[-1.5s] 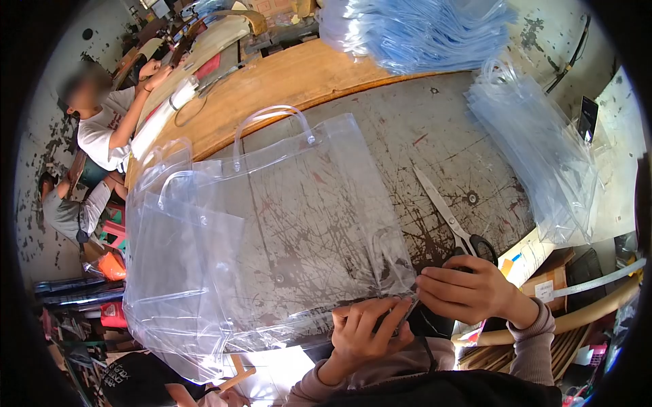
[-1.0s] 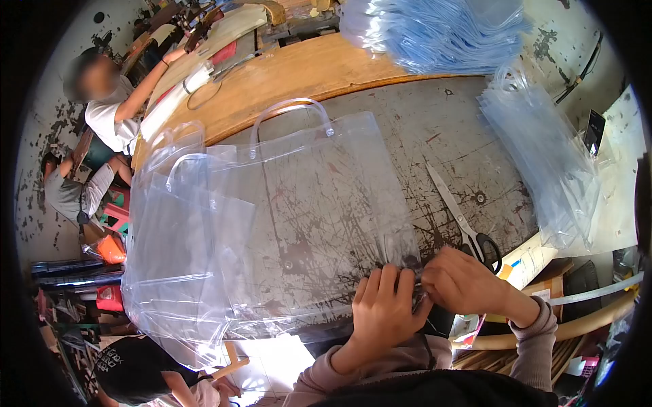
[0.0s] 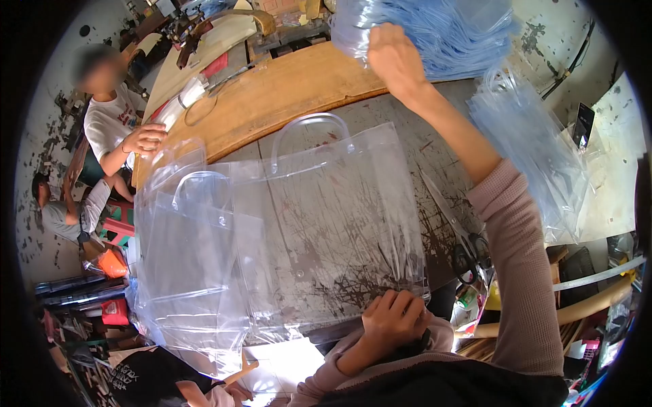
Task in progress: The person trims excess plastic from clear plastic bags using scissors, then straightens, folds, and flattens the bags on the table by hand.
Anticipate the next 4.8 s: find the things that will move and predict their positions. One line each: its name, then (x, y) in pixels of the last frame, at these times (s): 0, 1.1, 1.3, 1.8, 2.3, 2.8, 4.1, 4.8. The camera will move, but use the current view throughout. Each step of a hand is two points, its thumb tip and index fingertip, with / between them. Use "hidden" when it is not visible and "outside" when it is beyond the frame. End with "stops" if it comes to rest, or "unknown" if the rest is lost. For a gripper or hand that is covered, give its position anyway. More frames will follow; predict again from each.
clear plastic bag with handles: (328, 232) (331, 236) (330, 238) (333, 234) (347, 225) (347, 218) (343, 223) (333, 229)
left hand: (420, 306)/(414, 310) (419, 302)/(417, 283) (434, 292)/(434, 270) (305, 302)/(272, 283) (363, 302)/(360, 279) (364, 303)/(360, 281) (346, 311)/(330, 290) (280, 298)/(257, 283)
right hand: (382, 51)/(381, 43) (586, 312)/(573, 314) (477, 268)/(466, 244) (443, 247)/(438, 232) (447, 243)/(439, 234) (433, 256)/(431, 237) (436, 254)/(435, 235) (430, 260)/(425, 238)

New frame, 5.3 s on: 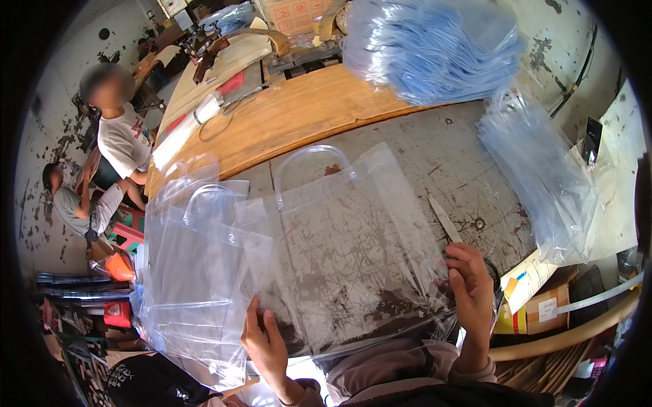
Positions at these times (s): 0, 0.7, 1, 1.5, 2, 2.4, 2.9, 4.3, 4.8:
clear plastic bag with handles: (346, 256) (346, 235) (420, 206) (544, 180) stops
clear plastic bag with handles: (202, 295) (202, 295) (202, 295) (207, 290) (302, 259) (320, 262) (326, 255) (327, 250) (328, 246)
left hand: (264, 313)/(253, 295) (287, 329)/(266, 315) (374, 345)/(345, 310) (263, 298)/(226, 279) (357, 287)/(335, 264) (348, 368)/(349, 321) (435, 343)/(400, 284) (422, 316)/(407, 266) (421, 316)/(409, 266)
right hand: (453, 272)/(452, 250) (486, 281)/(468, 240) (562, 245)/(576, 236) (614, 217)/(623, 210) (393, 317)/(394, 290) (396, 302)/(394, 275) (422, 281)/(416, 253) (547, 262)/(551, 303) (589, 282)/(578, 298)

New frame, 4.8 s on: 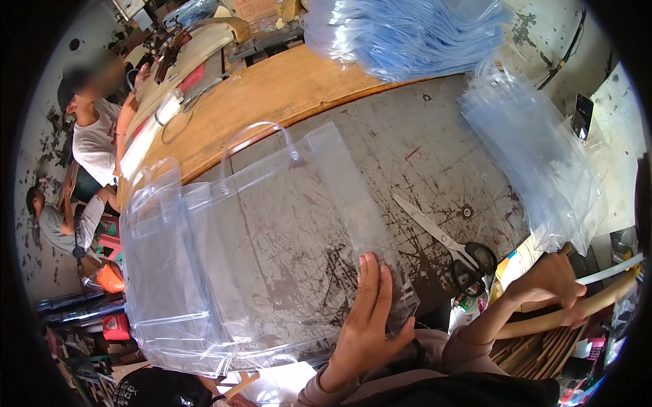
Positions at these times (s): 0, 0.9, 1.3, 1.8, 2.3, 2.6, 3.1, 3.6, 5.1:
clear plastic bag with handles: (295, 249) (320, 246) (331, 238) (352, 233) (353, 232) (351, 230) (350, 229) (352, 229) (337, 202)
left hand: (405, 319)/(387, 267) (281, 328)/(240, 314) (340, 346)/(321, 323) (371, 333)/(351, 318) (378, 329)/(352, 317) (381, 327)/(351, 316) (384, 323)/(356, 311) (376, 349)/(364, 344) (257, 382)/(235, 331)
right hand: (589, 277)/(577, 296) (481, 308)/(466, 232) (370, 341)/(360, 316) (368, 320)/(349, 301) (482, 351)/(418, 360) (531, 275)/(519, 252) (448, 324)/(359, 278) (351, 303)/(341, 288) (401, 298)/(393, 271)

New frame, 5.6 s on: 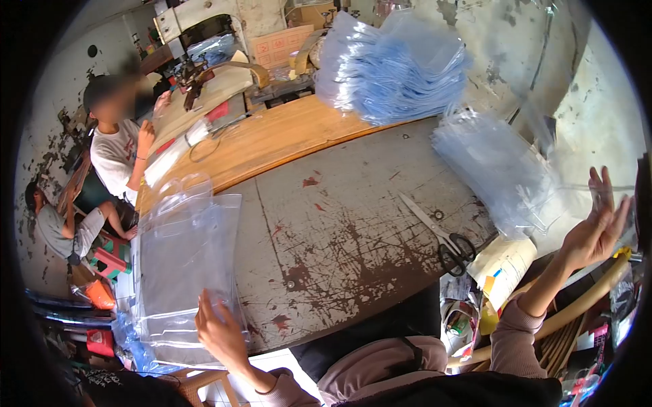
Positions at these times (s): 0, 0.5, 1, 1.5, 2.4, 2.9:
clear plastic bag with handles: (545, 127) (497, 176) stops
clear plastic bag with handles: (188, 280) (195, 259) (355, 241) (333, 236) (338, 238) (339, 236)
left hand: (220, 300)/(203, 290) (229, 365)/(227, 331) (344, 314)/(302, 292) (360, 306)/(340, 277) (330, 313)/(337, 292) (342, 314)/(341, 286)
right hand: (611, 207)/(617, 176) (568, 208)/(556, 191) (460, 245)/(452, 240) (403, 244)/(402, 232) unknown

